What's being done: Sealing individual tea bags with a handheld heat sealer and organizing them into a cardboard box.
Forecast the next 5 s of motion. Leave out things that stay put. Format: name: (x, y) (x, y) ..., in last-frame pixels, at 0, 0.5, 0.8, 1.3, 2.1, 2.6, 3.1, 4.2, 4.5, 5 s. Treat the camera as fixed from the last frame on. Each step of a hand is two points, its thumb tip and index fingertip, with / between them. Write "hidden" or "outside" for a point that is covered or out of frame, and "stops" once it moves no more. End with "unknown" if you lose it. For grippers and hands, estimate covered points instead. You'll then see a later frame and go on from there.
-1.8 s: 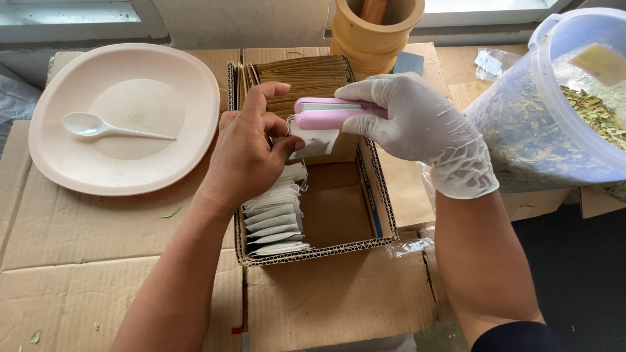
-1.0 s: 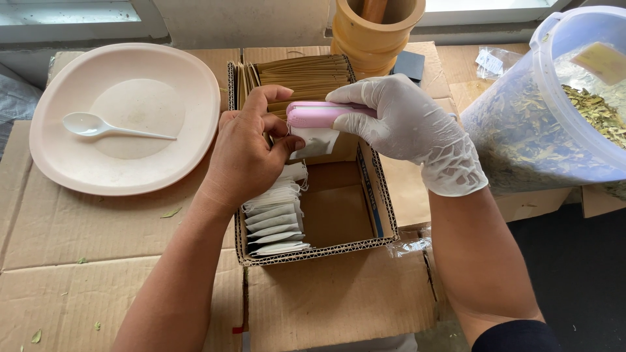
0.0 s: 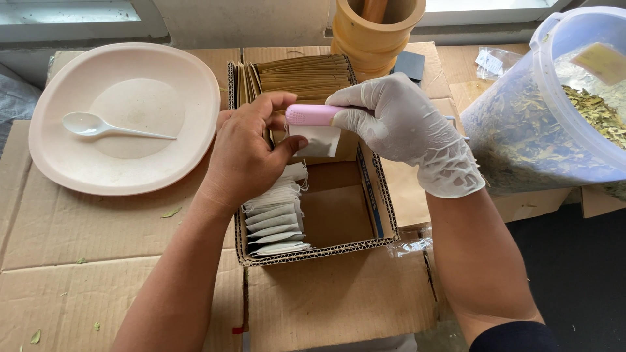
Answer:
pink handheld heat sealer: (329, 115) (329, 118) (335, 114) (328, 116) (323, 109) (316, 113) stops
left hand: (305, 143)/(294, 104) (299, 144)/(290, 101) (298, 144)/(289, 101) (299, 146)/(293, 105) (308, 141)/(284, 88) (286, 111)/(289, 108) (290, 115)/(290, 124) (298, 119)/(279, 139) (297, 120)/(280, 139) (298, 123)/(291, 128)
right hand: (332, 115)/(326, 120) (335, 122)/(326, 111) (340, 120)/(331, 103) (333, 120)/(323, 113) (325, 110)/(336, 129) (320, 111)/(338, 132) (322, 112)/(346, 133) (323, 114)/(351, 133) stops

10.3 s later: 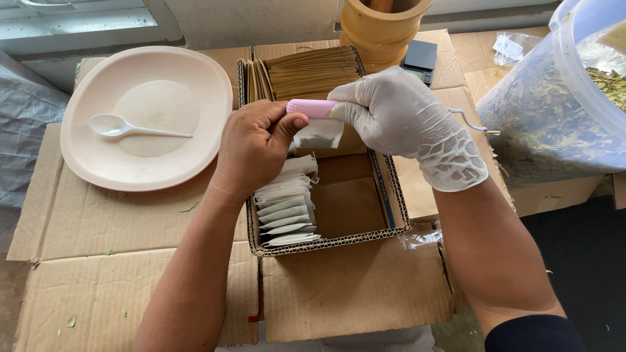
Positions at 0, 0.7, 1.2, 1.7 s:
pink handheld heat sealer: (328, 110) (343, 104) (350, 100) (363, 95)
white tea bag: (318, 131) (331, 144) stops
left hand: (306, 115)/(300, 124) (313, 126)/(297, 94) (314, 127)/(298, 94) (328, 97)/(328, 71)
right hand: (330, 108)/(355, 124) (343, 107)/(360, 113) (353, 104)/(348, 90) (368, 102)/(362, 93)

